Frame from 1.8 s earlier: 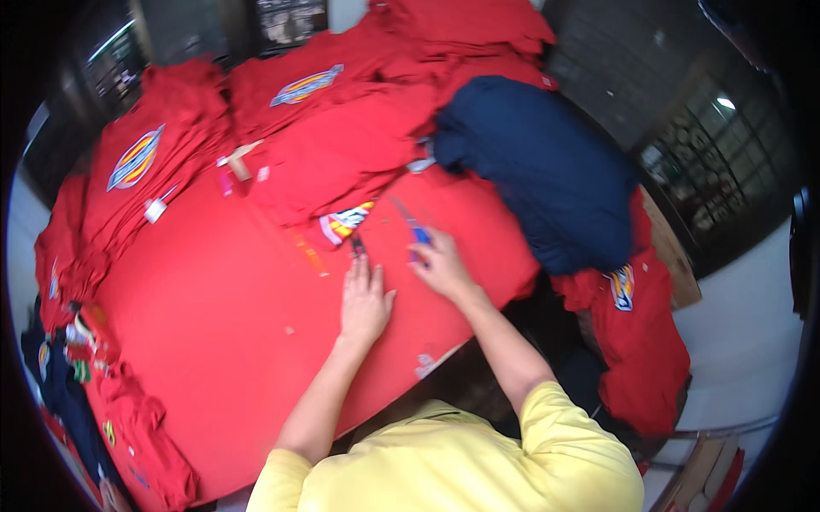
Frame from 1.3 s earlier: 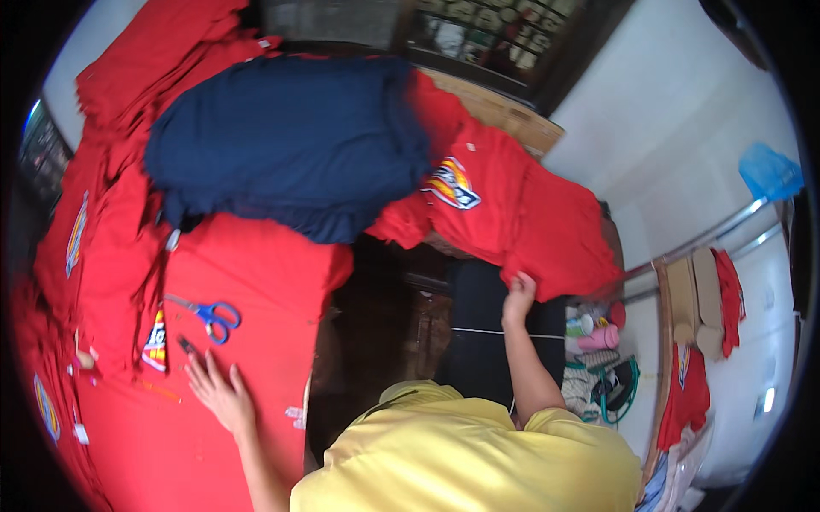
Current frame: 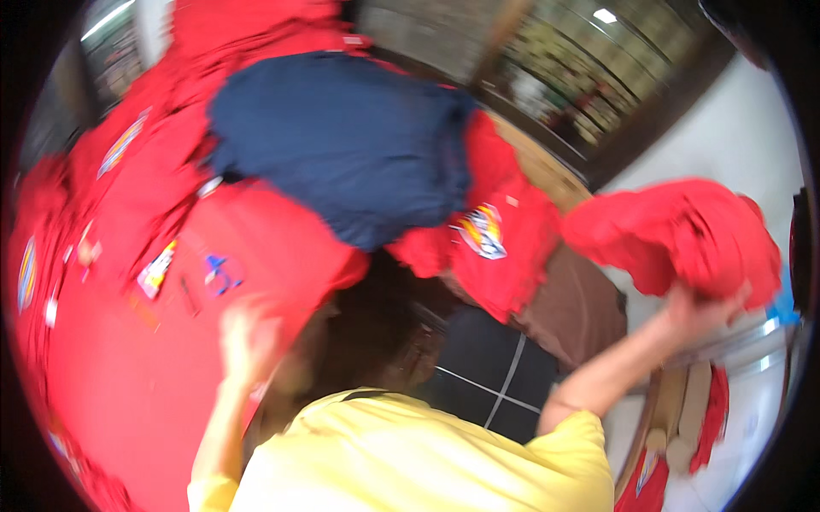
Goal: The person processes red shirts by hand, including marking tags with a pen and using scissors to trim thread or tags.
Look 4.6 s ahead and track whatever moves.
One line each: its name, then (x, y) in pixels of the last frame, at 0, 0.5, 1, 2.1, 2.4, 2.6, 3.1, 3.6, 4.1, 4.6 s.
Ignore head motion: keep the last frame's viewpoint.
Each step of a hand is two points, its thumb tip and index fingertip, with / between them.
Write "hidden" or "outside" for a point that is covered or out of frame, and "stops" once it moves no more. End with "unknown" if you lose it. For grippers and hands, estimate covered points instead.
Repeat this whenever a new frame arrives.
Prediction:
stack of inside-out red shirts with white tags: (685, 237) (116, 477) (148, 427) (102, 418) (103, 423) (104, 429) (103, 440) (108, 462) (103, 475) (116, 483)
black thread snips: (190, 296) (190, 296) (190, 296) (190, 296) (190, 296) (190, 296) (180, 312) (167, 310) stops
loose pile of red shirts: (147, 211) (147, 211) (147, 211) (128, 191) (145, 170) (125, 188) stops
left hand: (273, 327)/(273, 310) (124, 401)/(121, 363) (147, 496)/(147, 491) (185, 416)/(141, 403) (183, 414)/(142, 401) (182, 413)/(141, 402) (186, 403)/(139, 395) (123, 414)/(110, 424) (95, 447)/(89, 454) (180, 427)/(176, 422)
right hand: (746, 281)/(739, 258) (335, 429)/(302, 354) (176, 356)/(181, 353) (149, 244)/(128, 234) (172, 215)/(152, 196) (200, 249)/(191, 229) (165, 290)/(165, 277) (93, 399)/(84, 391) (146, 429)/(133, 410) (115, 458)/(116, 461)

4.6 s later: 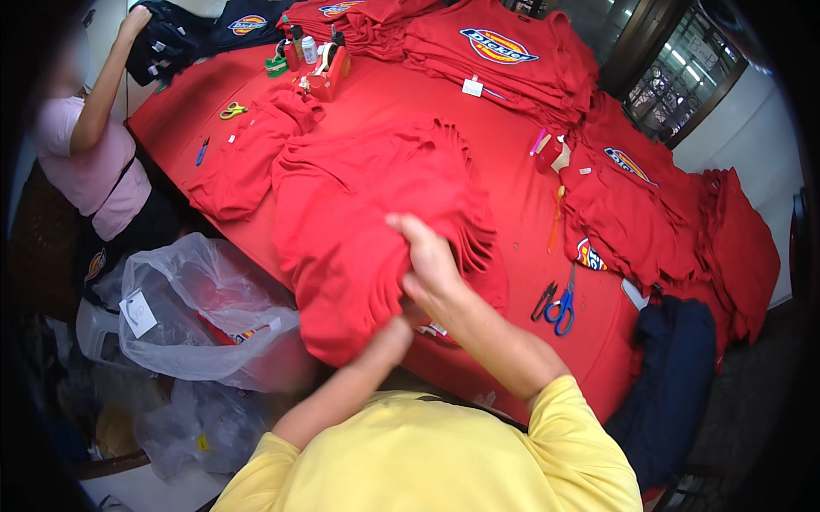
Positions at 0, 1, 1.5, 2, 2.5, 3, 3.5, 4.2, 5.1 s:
stack of inside-out red shirts with white tags: (378, 230) (397, 192) (398, 205) (441, 197) (436, 204) (428, 208) (415, 223) (430, 230) (416, 179)
pink marker pen: (538, 142) (538, 142) (538, 142) (538, 142) (549, 143) (560, 145) (560, 154) (561, 169) (561, 150)
small red bottle with white tip: (548, 152) (548, 152) (559, 155) (587, 198) (576, 153) (579, 147) stops
left hand: (425, 301)/(421, 287) (241, 264)/(259, 250) (255, 269)/(275, 261) (422, 226)/(405, 205) (333, 299)/(312, 283) (324, 301)/(301, 286) (315, 321)/(292, 302) (445, 390)/(436, 339) (396, 271)/(392, 236)
right hand: (392, 218)/(384, 214) (513, 166)/(501, 163) (554, 160)/(569, 154) (579, 196)/(591, 197) (574, 147)/(591, 147) (553, 162)/(549, 159) (559, 168)/(564, 168) (459, 331)/(444, 316) (557, 160)/(558, 158)

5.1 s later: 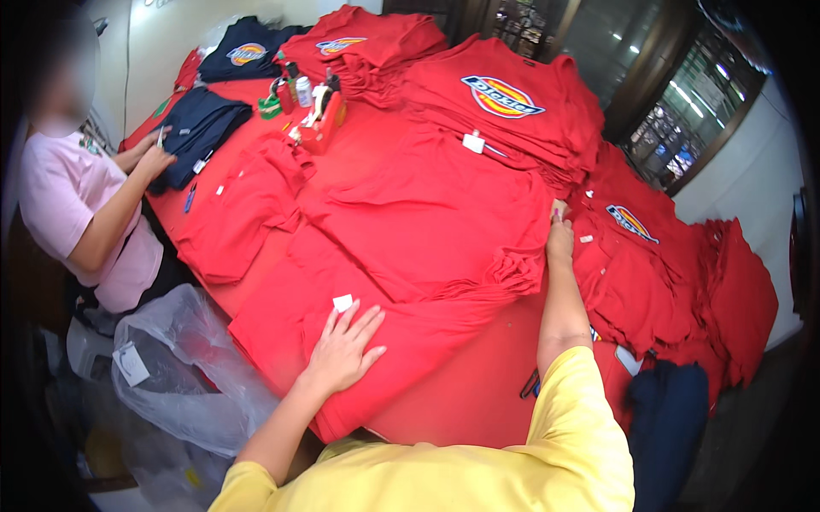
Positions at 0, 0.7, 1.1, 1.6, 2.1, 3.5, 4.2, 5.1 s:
stack of inside-out red shirts with white tags: (404, 262) (360, 282) (366, 273) (362, 281) (339, 302) (369, 296) stops
pink marker pen: (559, 215) (467, 404) (354, 323) (354, 318) (379, 404) (385, 377) (403, 387) (404, 375)
pink marker cap: hidden (400, 427) (338, 302) (331, 301) (310, 310) (340, 337) (342, 316) (350, 327)
left hand: (382, 353)/(378, 317) (396, 428)/(397, 417) (349, 302)/(347, 298) (346, 300)/(351, 299) (324, 311)/(325, 306) (354, 338)/(356, 336) (351, 318)/(348, 308) (367, 331)/(372, 323)
right hand: (553, 219)/(555, 216) (484, 405)/(458, 401) (372, 297)/(360, 300) (366, 295)/(364, 299) (420, 393)/(395, 361) (381, 346)/(376, 345) (402, 360)/(394, 351) (402, 343)/(393, 344)

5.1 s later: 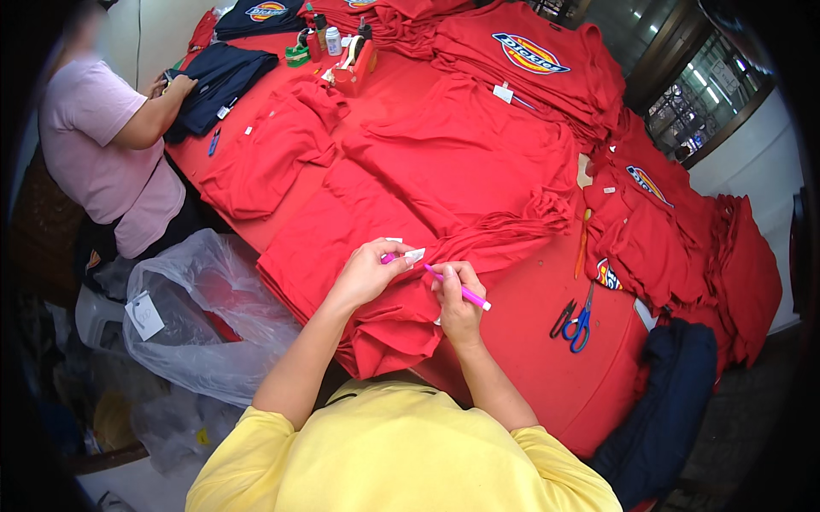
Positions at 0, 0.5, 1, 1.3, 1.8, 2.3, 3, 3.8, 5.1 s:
pink marker pen: (459, 288) (462, 283) (473, 302) (494, 306) (495, 322) (455, 309) (456, 304) (452, 303) (454, 310)
pink marker cap: (388, 257) (387, 262) (427, 323) (417, 315) (403, 302) (390, 292) (382, 265) (385, 248) (391, 284)
left hand: (406, 261)/(410, 254) (403, 269)/(410, 260) (435, 309)/(431, 296) (412, 279)/(403, 267) (417, 300)/(408, 290) (410, 293)/(411, 291) (394, 265)/(394, 261) (397, 248)/(392, 242) (409, 285)/(410, 286)
right hand: (445, 269)/(435, 271) (451, 262)/(440, 266) (483, 301)/(460, 275) (501, 308)/(480, 272) (483, 307)/(469, 295) (440, 293)/(432, 294) (438, 286)/(433, 279) (435, 287)/(434, 280) (437, 294)/(431, 293)

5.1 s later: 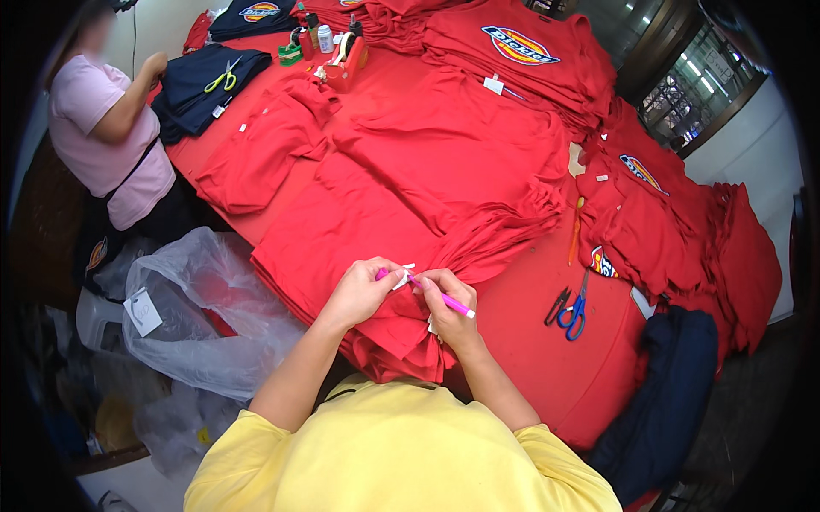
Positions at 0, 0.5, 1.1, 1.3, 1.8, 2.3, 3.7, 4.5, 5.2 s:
stack of inside-out red shirts with white tags: (414, 212) (418, 215) (417, 213) (417, 213) (416, 214) (428, 238) (431, 220) (431, 220) (417, 229)
pink marker pen: (445, 297) (481, 321) (463, 310) (464, 310) (462, 304) (533, 375) (447, 246) (582, 169) (585, 172)
pink marker cap: (382, 273) (390, 273) (398, 273) (387, 262) (394, 281) (457, 331) hidden hidden hidden
left hand: (400, 272)/(401, 275) (374, 247)/(370, 246) (409, 276)/(401, 265) (403, 270)/(393, 266) (409, 288)/(412, 286) (457, 334)/(473, 317) (428, 264)/(432, 255) (312, 284)/(299, 263) (299, 277)/(263, 255)
right hand: (427, 281)/(421, 280) (479, 313)/(461, 298) (456, 297)/(441, 286) (448, 292)/(440, 290) (449, 287)/(437, 280) (559, 378)/(528, 337) (557, 330)/(561, 320) (576, 178)/(575, 175) (519, 180)/(533, 156)

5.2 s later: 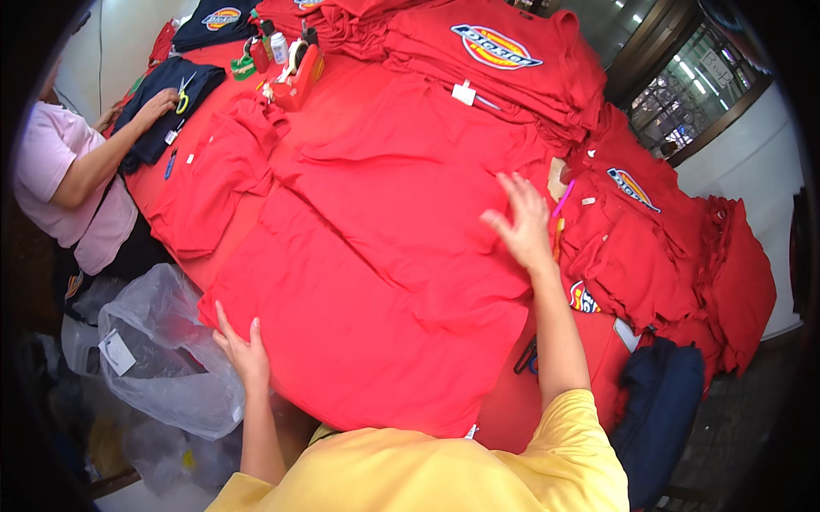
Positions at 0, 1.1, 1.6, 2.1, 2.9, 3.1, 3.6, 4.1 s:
stack of inside-out red shirts with white tags: (384, 256) (392, 249) (397, 244) (392, 239) (390, 242) (394, 247) (376, 246) (387, 248)
blue-handled scissors: (534, 362) (534, 362) (534, 362) (534, 362) (534, 362) (554, 371) (552, 409) (410, 464)
black thread snips: (525, 356) (525, 356) (525, 356) (532, 345) (545, 305) stops
left hand: (256, 319)/(218, 299) (353, 356)/(344, 314) (387, 420)/(403, 405) (385, 417)/(404, 402) (386, 418)/(402, 403) (377, 425)/(377, 406) (347, 414)/(349, 418) (333, 380)/(333, 385)
right hand: (495, 211)/(512, 181) (426, 391)/(457, 361) (513, 366)/(522, 352) (508, 356)/(520, 354) (538, 323)/(544, 318) (537, 349)/(554, 341) (555, 406)/(564, 398) (425, 448)/(426, 418)

